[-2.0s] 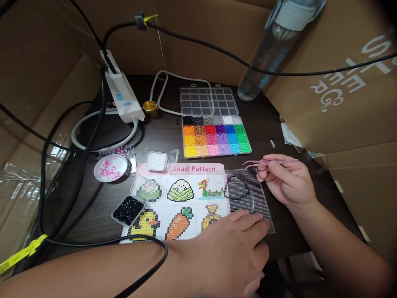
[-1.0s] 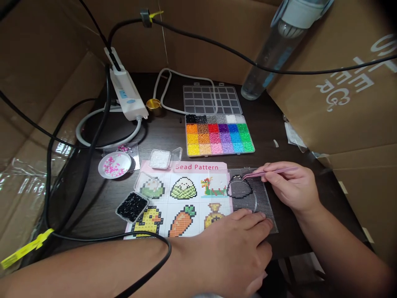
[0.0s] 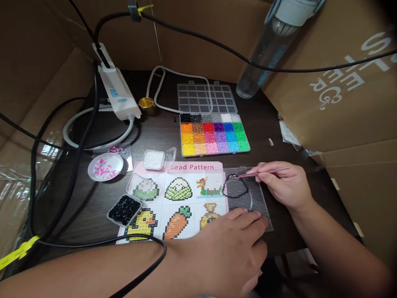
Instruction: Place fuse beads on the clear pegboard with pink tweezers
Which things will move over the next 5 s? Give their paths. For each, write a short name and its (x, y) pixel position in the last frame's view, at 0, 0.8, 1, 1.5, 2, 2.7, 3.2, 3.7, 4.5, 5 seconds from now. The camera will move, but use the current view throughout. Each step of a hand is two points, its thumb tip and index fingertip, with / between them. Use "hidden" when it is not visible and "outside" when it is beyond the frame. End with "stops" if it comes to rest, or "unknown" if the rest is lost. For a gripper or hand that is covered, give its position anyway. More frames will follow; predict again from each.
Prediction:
pink tweezers: (264, 172) (265, 171) (263, 170) (264, 169) (264, 169) (270, 161) (271, 147) (255, 152) (284, 164) (281, 172)
clear pegboard with black bead outline: (246, 197) (246, 197) (246, 197) (246, 197) (243, 195) (241, 188) (240, 188) (239, 191) stops
left hand: (269, 275)/(258, 248) (268, 275)/(257, 248) (266, 272)/(258, 246) (260, 260)/(259, 240) (258, 253)/(256, 236) (261, 245)/(254, 227) (258, 243)/(255, 226) (251, 234)/(250, 214) (247, 211)/(236, 184) (242, 200)/(228, 179)
right hand: (257, 174)/(255, 174) (257, 173)/(256, 172) (258, 172)/(257, 169) (259, 171)/(257, 168) (259, 171)/(257, 169) (271, 161)/(267, 159) (267, 156)/(257, 147) (248, 163)/(239, 152) (262, 178)/(263, 163) (260, 190)/(260, 175)

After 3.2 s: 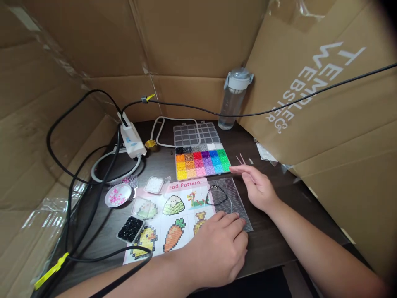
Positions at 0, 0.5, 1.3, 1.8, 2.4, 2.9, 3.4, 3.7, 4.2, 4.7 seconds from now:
pink tweezers: (244, 166) (236, 172) (256, 179) (255, 186) (257, 185) (255, 183) (256, 182) (294, 172) (235, 165) (236, 170)
left hand: (246, 254)/(244, 239) (240, 246)/(239, 228) (228, 220)/(220, 199) (221, 210)/(213, 195) (215, 203)/(208, 192) (215, 200)/(208, 190) (218, 207)/(210, 194) (268, 297)/(271, 250) (259, 271)/(256, 229) (257, 266)/(252, 231)
right hand: (243, 174)/(234, 168) (232, 182)/(223, 174) (242, 193)/(242, 180) (242, 203)/(240, 191) (244, 198)/(243, 185) (242, 195)/(241, 182) (242, 194)/(243, 178) (276, 182)/(274, 160) (235, 161)/(229, 161) (234, 166)/(228, 167)

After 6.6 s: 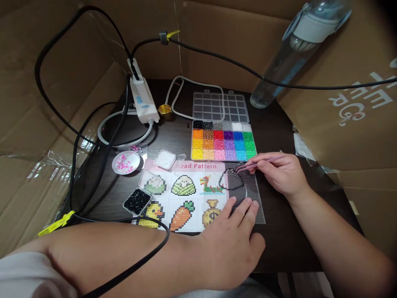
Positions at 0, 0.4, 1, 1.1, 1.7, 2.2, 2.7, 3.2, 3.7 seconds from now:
pink tweezers: (258, 164) (257, 162) (255, 164) (255, 164) (256, 163) (256, 162) (251, 138) (236, 150) (235, 152)
left hand: (256, 252)/(249, 241) (257, 248)/(262, 221) stops
right hand: (254, 163)/(249, 162) (249, 164)/(246, 164) (248, 165)/(245, 165) (248, 164)/(245, 165) (250, 164)/(246, 164) (253, 161)/(248, 161) (241, 139)/(239, 139) (228, 150)/(226, 151) (227, 151)/(222, 154)

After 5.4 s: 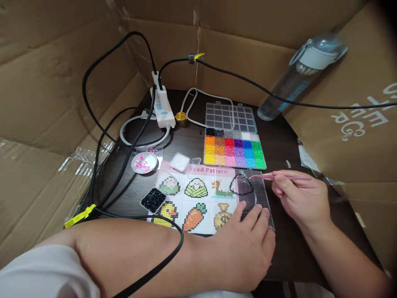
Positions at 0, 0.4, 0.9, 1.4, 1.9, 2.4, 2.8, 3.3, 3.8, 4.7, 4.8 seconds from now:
pink tweezers: (279, 176) (274, 175) (270, 175) (270, 177) (271, 176) (270, 176) (270, 176) (270, 175) (277, 171) (264, 149) (255, 152)
right hand: (275, 174)/(270, 173) (267, 172)/(263, 172) (263, 172)/(259, 174) (262, 174)/(258, 175) (263, 173)/(258, 174) (262, 173)/(258, 175) (263, 173)/(258, 174) (262, 173)/(258, 174) (273, 169)/(271, 169) (255, 145)/(251, 146) (246, 149)/(242, 150)

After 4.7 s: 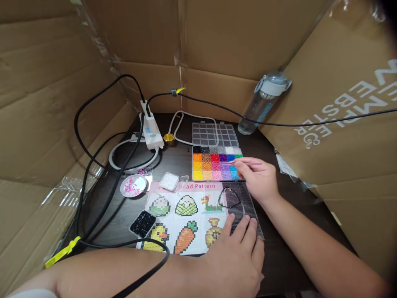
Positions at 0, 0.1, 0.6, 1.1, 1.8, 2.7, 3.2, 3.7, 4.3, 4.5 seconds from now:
pink tweezers: (244, 163) (237, 166) (231, 170) (229, 172) (227, 173) (257, 167) (261, 189) (255, 189) stops
right hand: (236, 161)/(234, 161) (229, 165)/(227, 165) (225, 169)/(222, 169) (223, 170)/(221, 172) (221, 171)/(218, 173) (252, 164)/(249, 165) (258, 186)/(254, 187) (249, 184)/(247, 186) stops

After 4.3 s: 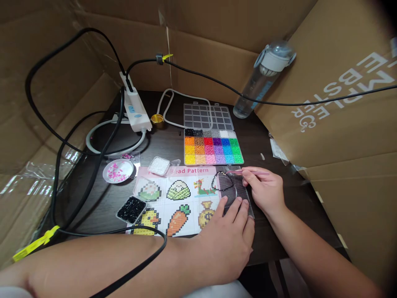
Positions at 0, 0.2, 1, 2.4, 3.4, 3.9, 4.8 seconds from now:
pink tweezers: (247, 173) (247, 173) (246, 173) (221, 155) (220, 156) (220, 156) (251, 172)
right hand: (242, 169)/(240, 170) (243, 170)/(241, 172) (241, 170)/(239, 171) (214, 154)/(211, 156) (214, 154)/(211, 157) (214, 154)/(211, 157) (249, 168)/(245, 169)

